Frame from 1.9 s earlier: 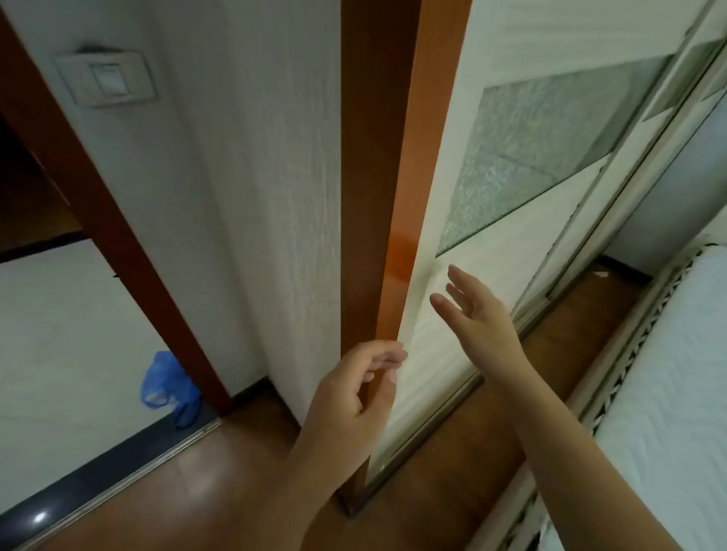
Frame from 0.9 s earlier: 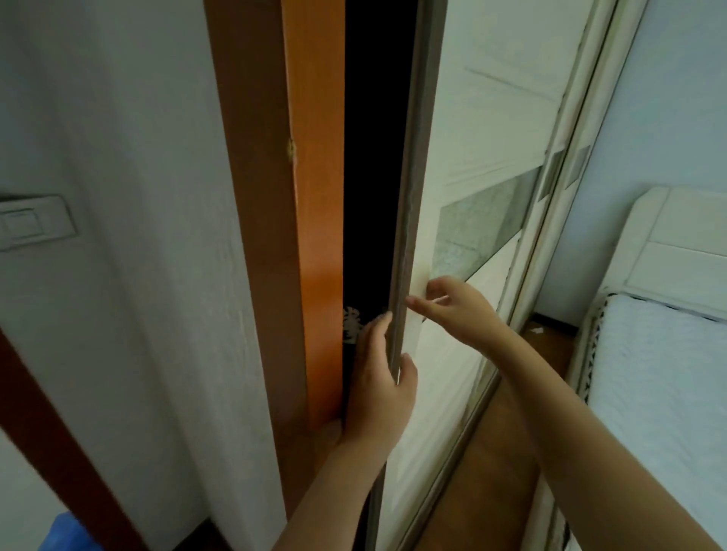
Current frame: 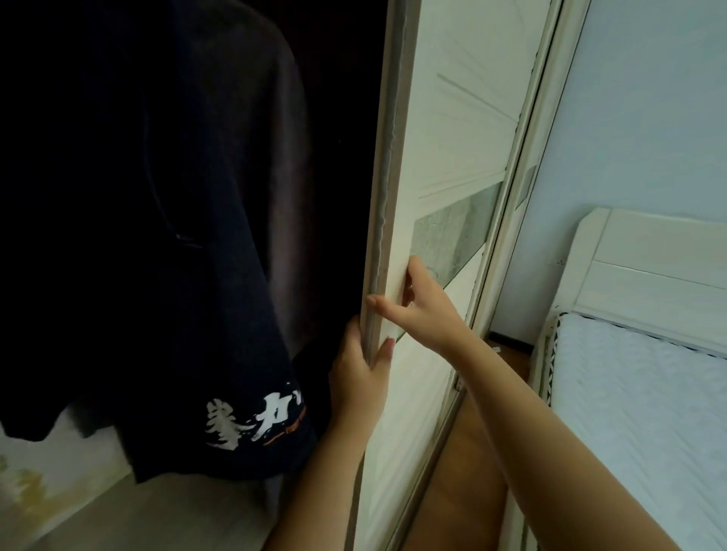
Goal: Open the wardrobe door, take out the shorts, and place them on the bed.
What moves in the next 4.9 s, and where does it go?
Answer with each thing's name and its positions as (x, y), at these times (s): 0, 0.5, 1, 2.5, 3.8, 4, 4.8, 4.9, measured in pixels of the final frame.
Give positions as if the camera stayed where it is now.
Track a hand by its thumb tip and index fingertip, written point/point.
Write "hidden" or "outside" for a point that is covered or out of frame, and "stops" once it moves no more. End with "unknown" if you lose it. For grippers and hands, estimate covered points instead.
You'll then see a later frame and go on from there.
white sliding wardrobe door: (452, 244) (486, 211) (500, 200) (517, 198) stops
navy shorts on purple hanger: (148, 261) (148, 261) (148, 261) (148, 261) (110, 244) (83, 249) (113, 264) (157, 281)
left hand: (395, 334)/(362, 299) (441, 286)/(417, 265) (465, 261)/(445, 242) (309, 294)/(299, 272) unknown
right hand: (365, 295)/(394, 282) (431, 250)/(439, 245) (451, 234)/(464, 233) (366, 234)/(369, 225) outside outside outside outside

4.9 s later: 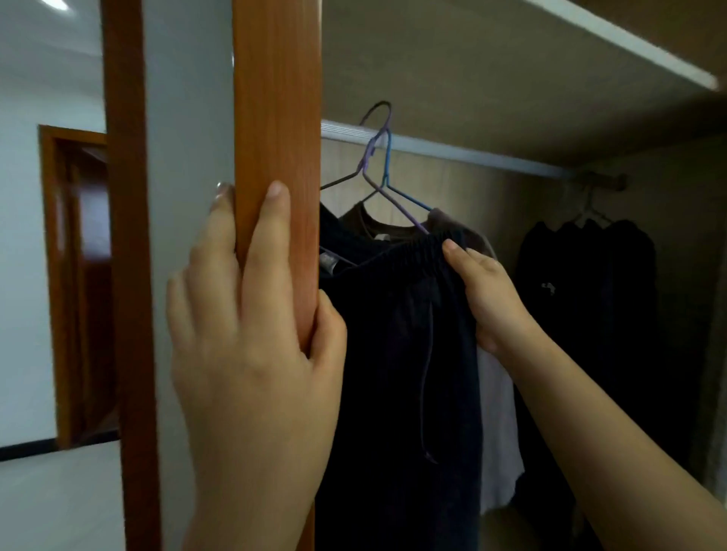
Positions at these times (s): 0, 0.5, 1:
navy shorts on purple hanger: (398, 398) outside hidden
left hand: (316, 291)/(269, 186) (300, 274)/(291, 202) unknown
right hand: (443, 241)/(421, 254) (612, 522)/outside unknown

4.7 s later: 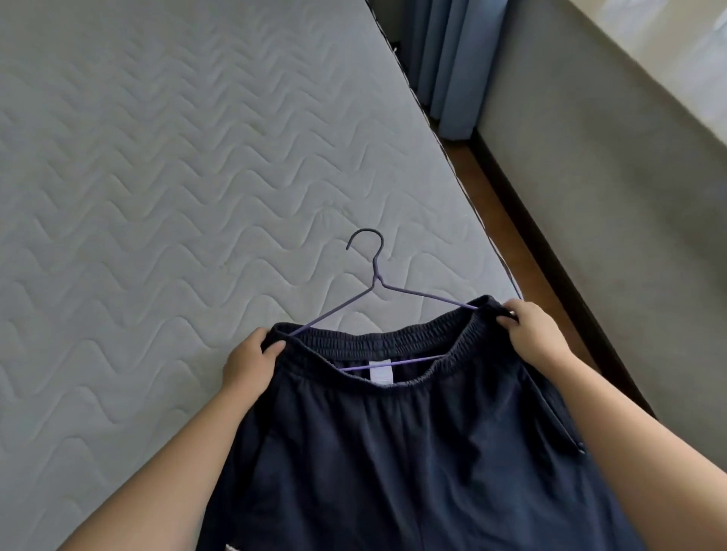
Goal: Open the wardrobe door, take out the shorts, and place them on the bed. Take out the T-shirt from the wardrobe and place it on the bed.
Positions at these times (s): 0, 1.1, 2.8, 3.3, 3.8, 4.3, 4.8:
navy shorts on purple hanger: (403, 466) outside hidden hidden hidden hidden hidden
left hand: (279, 338)/(274, 340) outside unknown
right hand: (501, 316)/(499, 315) outside unknown

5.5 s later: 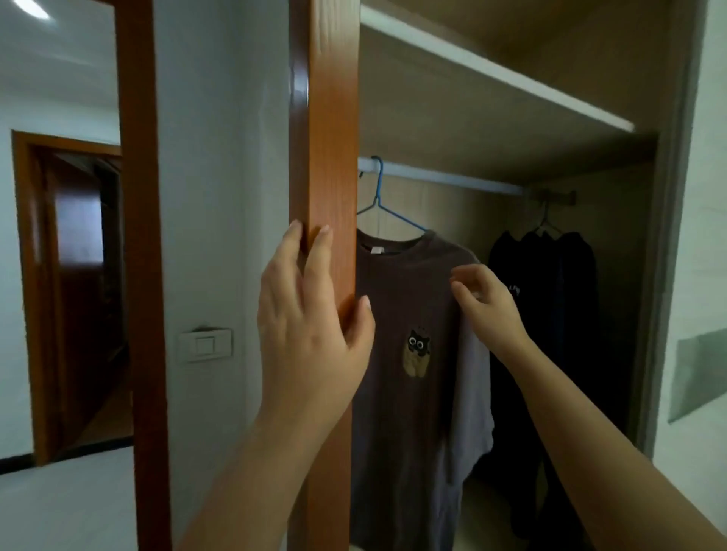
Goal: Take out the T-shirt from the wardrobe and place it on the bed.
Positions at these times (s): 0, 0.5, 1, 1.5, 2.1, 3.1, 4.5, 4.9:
gray-purple cat T-shirt on blue hanger: (415, 386) (410, 363) (396, 358) (428, 389) outside hidden hidden hidden
left hand: (362, 292)/(320, 225) (359, 287)/(320, 213) (355, 288)/(320, 216) (358, 290)/(320, 223) (477, 482)/(473, 405) unknown
right hand: (454, 280)/(450, 272) (433, 251)/(444, 247) (419, 226)/(414, 242) (471, 260)/(463, 273) outside unknown

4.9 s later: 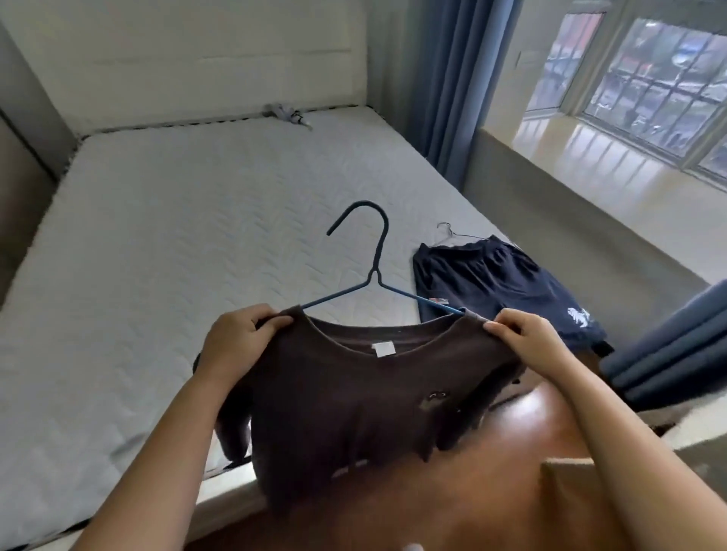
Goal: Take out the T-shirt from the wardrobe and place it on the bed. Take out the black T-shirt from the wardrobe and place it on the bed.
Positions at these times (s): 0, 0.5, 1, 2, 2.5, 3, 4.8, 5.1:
gray-purple cat T-shirt on blue hanger: (358, 409) (377, 351) (381, 325) (372, 339) (381, 344) (381, 344) (381, 344) hidden
left hand: (291, 314)/(285, 329) (288, 280)/(292, 284) (306, 236)/(305, 243) (313, 267)/(310, 271) (325, 296)/(321, 295) (330, 362)/(329, 364) unknown
right hand: (483, 326)/(496, 340) (439, 241)/(459, 247) (427, 218)/(427, 224) (399, 253)/(403, 253) (416, 286)/(419, 282) (440, 327)/(441, 325) (143, 533)/(149, 535) outside

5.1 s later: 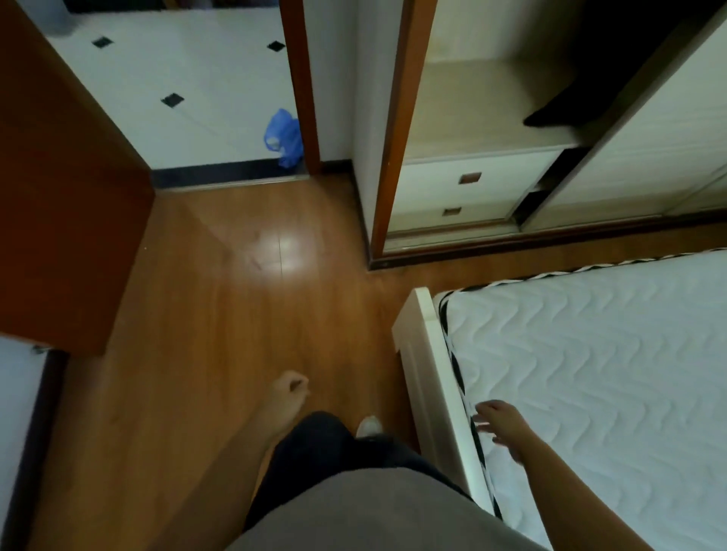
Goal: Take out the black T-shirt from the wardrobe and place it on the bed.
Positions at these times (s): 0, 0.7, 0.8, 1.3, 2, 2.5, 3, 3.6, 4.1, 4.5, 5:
black Li-Ning T-shirt on blue hanger: hidden outside outside outside outside outside outside outside (718, 63) (666, 237) (480, 418)
left hand: (306, 379)/(314, 383) (429, 88)/(440, 86) (467, 68)/(478, 70) outside outside outside outside outside outside outside outside/(707, 300)
right hand: (480, 411)/(475, 414) (517, 178)/(513, 181) (536, 173)/(530, 175) (679, 10)/(676, 0) outside outside outside outside outside outside outside

